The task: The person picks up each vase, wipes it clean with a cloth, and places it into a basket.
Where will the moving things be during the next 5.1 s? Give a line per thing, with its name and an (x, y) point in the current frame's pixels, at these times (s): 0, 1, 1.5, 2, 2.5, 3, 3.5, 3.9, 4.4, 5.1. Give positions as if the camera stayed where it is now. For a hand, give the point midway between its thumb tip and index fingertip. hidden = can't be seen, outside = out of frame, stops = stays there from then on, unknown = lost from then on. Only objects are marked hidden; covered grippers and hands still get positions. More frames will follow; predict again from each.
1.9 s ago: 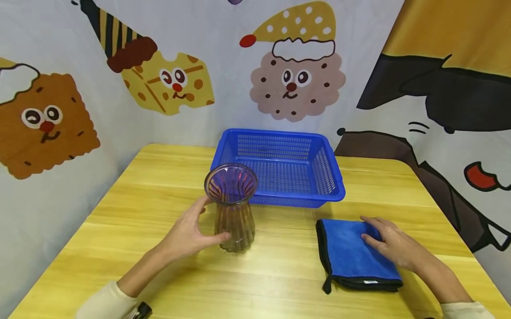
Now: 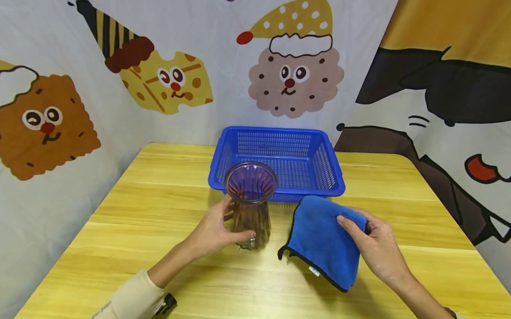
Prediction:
purple ribbed glass vase: (251, 206) (261, 206) (266, 208) stops
blue cloth with black trim: (325, 239) (308, 223) (300, 223) (298, 226) stops
left hand: (252, 211) (261, 213) (267, 214) stops
right hand: (339, 214) (316, 199) (305, 200) (295, 208) (295, 210) (293, 211) (293, 214) (293, 216) (297, 221) (296, 223)

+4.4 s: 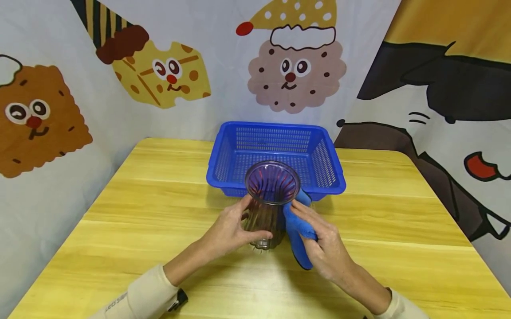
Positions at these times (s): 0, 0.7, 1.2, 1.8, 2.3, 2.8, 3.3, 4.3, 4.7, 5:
blue cloth with black trim: (299, 227) (298, 227) (299, 228) (300, 230) (302, 234) (304, 236) (306, 236) (310, 241) stops
right hand: (299, 219) (298, 221) (298, 225) (299, 229) (300, 231) (298, 231) (297, 231) (298, 243) stops

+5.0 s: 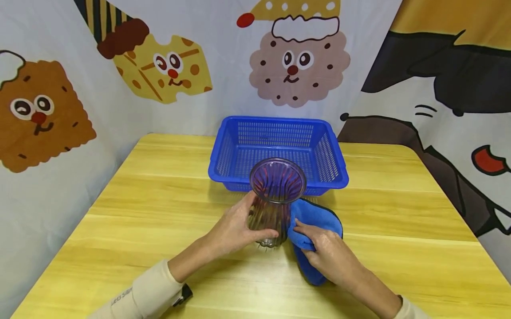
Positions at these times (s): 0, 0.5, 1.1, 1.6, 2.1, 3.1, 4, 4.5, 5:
right hand: (300, 239) (300, 233) (323, 213) (315, 207) (305, 211) (306, 217) (308, 214) (308, 218) (307, 220)

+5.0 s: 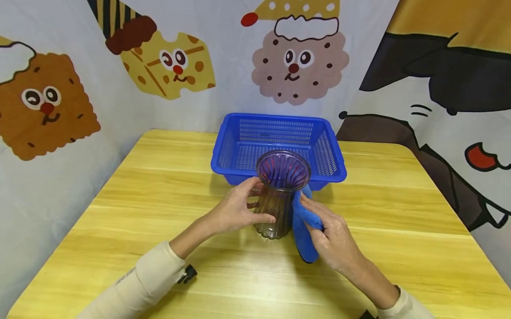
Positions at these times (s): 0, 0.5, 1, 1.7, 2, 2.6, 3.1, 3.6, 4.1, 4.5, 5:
blue cloth with black trim: (305, 222) (307, 223) (308, 225) (310, 228) (311, 228) (312, 230) (314, 229) (323, 219) (310, 223) (307, 225) (306, 225)
right hand: (305, 209) (306, 211) (306, 219) (306, 223) (306, 224) (304, 228) (310, 216) (327, 203) (308, 200) (306, 203) (304, 206)

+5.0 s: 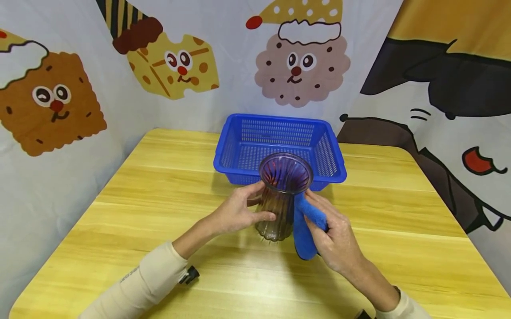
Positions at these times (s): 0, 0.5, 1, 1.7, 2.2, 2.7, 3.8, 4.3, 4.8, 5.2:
blue cloth with black trim: (307, 223) (307, 224) (307, 226) (308, 228) (308, 228) (308, 230) (312, 232) (313, 233) (318, 233) (323, 221)
right hand: (305, 205) (305, 208) (305, 211) (306, 216) (306, 218) (304, 217) (305, 224) (303, 228) (312, 216) (332, 204)

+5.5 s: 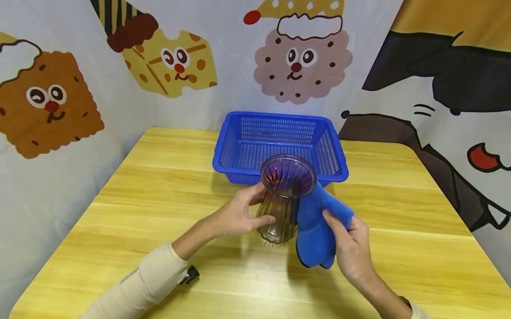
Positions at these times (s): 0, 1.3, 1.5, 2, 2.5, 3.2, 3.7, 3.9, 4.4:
blue cloth with black trim: (319, 224) (308, 227) stops
right hand: (324, 204) (310, 211) (311, 210) (310, 211) (311, 211) (312, 213) stops

